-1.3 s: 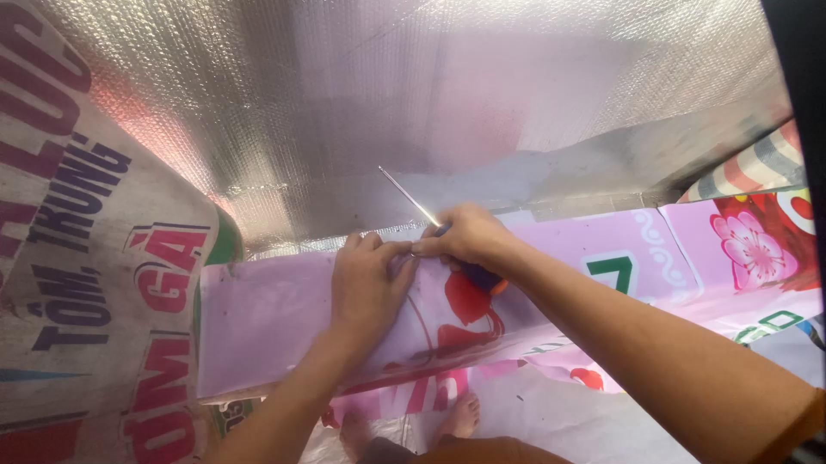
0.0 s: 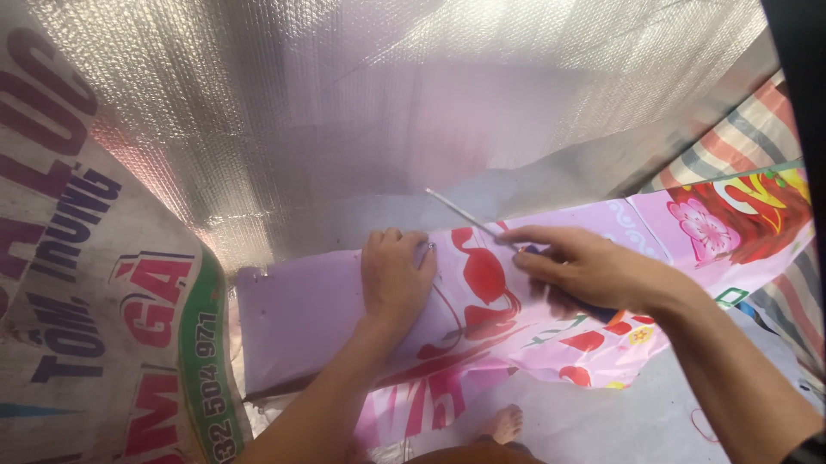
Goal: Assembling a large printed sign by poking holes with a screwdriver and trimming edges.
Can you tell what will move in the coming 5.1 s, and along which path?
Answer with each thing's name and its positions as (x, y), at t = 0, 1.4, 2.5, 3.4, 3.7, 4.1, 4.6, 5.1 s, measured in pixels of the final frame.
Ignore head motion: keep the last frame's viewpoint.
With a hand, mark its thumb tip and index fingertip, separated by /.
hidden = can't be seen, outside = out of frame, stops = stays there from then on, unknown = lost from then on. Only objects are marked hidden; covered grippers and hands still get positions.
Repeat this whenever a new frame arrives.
blue and orange screwdriver: (527, 247) (552, 241) (502, 173) (488, 170) (500, 175) (530, 195) (524, 200) (510, 188)
right hand: (524, 260)/(503, 246) (567, 248)/(552, 248) (514, 138)/(502, 118) (485, 118)/(498, 99) (494, 126)/(508, 90) (530, 154)/(527, 113) (514, 165)/(520, 123) (511, 152)/(505, 103)

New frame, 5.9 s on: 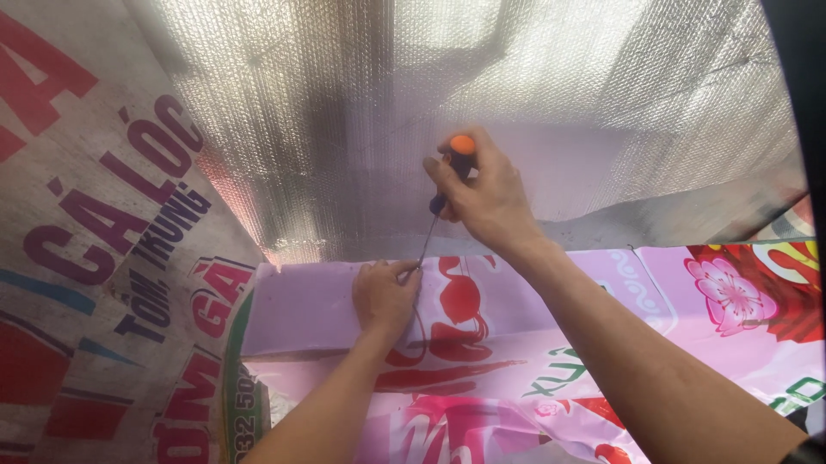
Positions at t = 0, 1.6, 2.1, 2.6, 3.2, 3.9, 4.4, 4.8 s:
blue and orange screwdriver: (439, 202) (414, 203) (412, 204) stops
right hand: (427, 157)/(441, 150) (411, 179)/(422, 145) unknown

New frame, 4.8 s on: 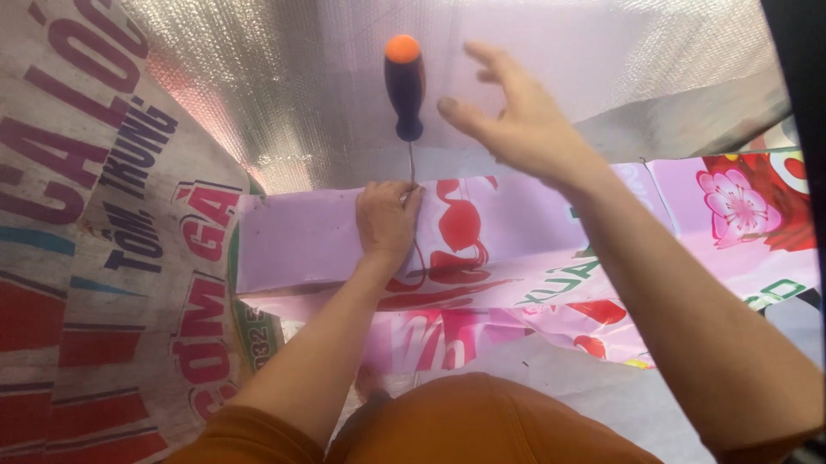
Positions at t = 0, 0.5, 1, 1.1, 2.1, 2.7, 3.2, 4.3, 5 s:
blue and orange screwdriver: (409, 125) (405, 121) (403, 125) (406, 123) (413, 128) (423, 130) (425, 126) (434, 129) (430, 131)
right hand: (444, 106)/(466, 48) (411, 112)/(400, 85) (396, 114)/(418, 91) (401, 110)/(410, 64) (389, 129)/(419, 106) (415, 109)/(413, 54) (423, 91)/(422, 66) (428, 94)/(444, 79) (425, 101)/(440, 76)

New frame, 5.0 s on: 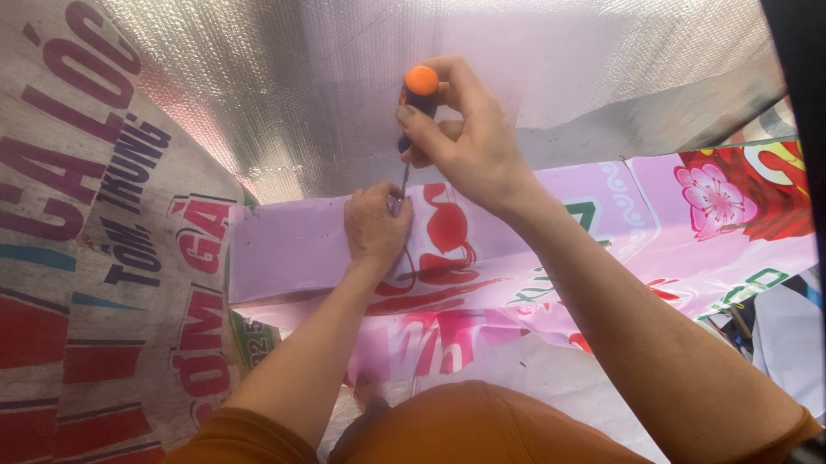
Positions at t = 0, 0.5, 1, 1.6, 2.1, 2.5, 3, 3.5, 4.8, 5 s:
blue and orange screwdriver: (408, 140) (405, 141) (403, 143) (404, 145) (408, 144) (411, 145) (418, 145) (418, 144) (395, 129) (396, 127)
right hand: (401, 112)/(415, 89) (401, 113)/(407, 66) (390, 114)/(410, 93) (385, 117)/(412, 93) (384, 110)/(395, 84) (381, 111)/(407, 106) (412, 121)/(414, 91) (401, 109)/(431, 108) (375, 83)/(407, 88) (378, 81)/(400, 85)

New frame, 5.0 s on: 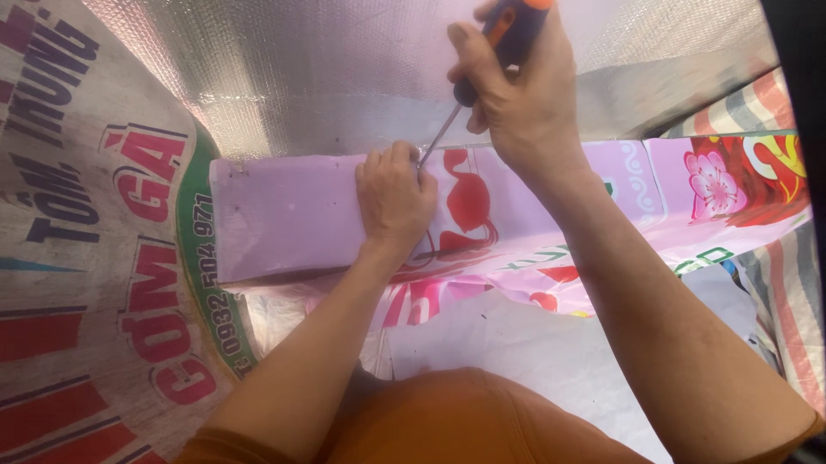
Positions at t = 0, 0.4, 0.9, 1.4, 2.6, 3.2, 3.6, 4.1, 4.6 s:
blue and orange screwdriver: (467, 90) (464, 87) (470, 85) (498, 84) (561, 306) stops
left hand: (421, 173)/(417, 162) (421, 170)/(416, 165) (423, 167)/(417, 165) (424, 167)/(417, 163) (422, 167)/(412, 166) (417, 166)/(412, 164) (420, 167)/(411, 165) (416, 165)/(410, 163) (506, 208)/(501, 193)
right hand: (459, 23)/(482, 32) (454, 19)/(478, 40) (460, 19)/(490, 38) (509, 14)/(524, 37) (512, 282)/(533, 209) (514, 286)/(533, 210) (513, 285)/(533, 210) (513, 281)/(531, 207) (532, 275)/(549, 209)

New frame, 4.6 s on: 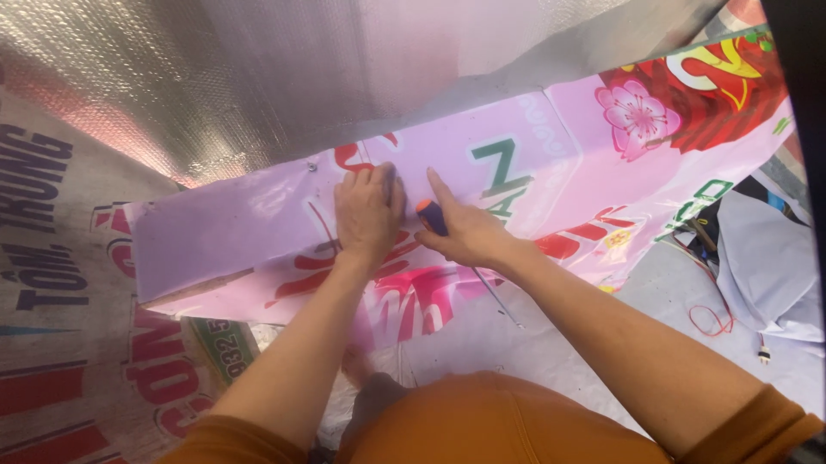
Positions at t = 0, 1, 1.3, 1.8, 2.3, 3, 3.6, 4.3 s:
blue and orange screwdriver: (467, 262) (677, 308) (715, 219) (681, 157) outside outside outside outside
pink printed banner: (502, 192) (502, 192) (502, 192) (502, 192) (502, 192) (528, 172) (540, 173) (540, 177)
left hand: (397, 183)/(391, 171) (392, 171)/(395, 174) (376, 185)/(375, 173) (613, 94)/(602, 79) (649, 88)/(637, 67) (651, 64)/(634, 57) (616, 69)/(609, 74) (613, 65)/(597, 72)
right hand: (417, 236)/(431, 173) (637, 267)/(633, 243) (676, 186)/(689, 134) (679, 171)/(684, 115) (787, 76)/(788, 79) (818, 105)/(819, 104) outside outside

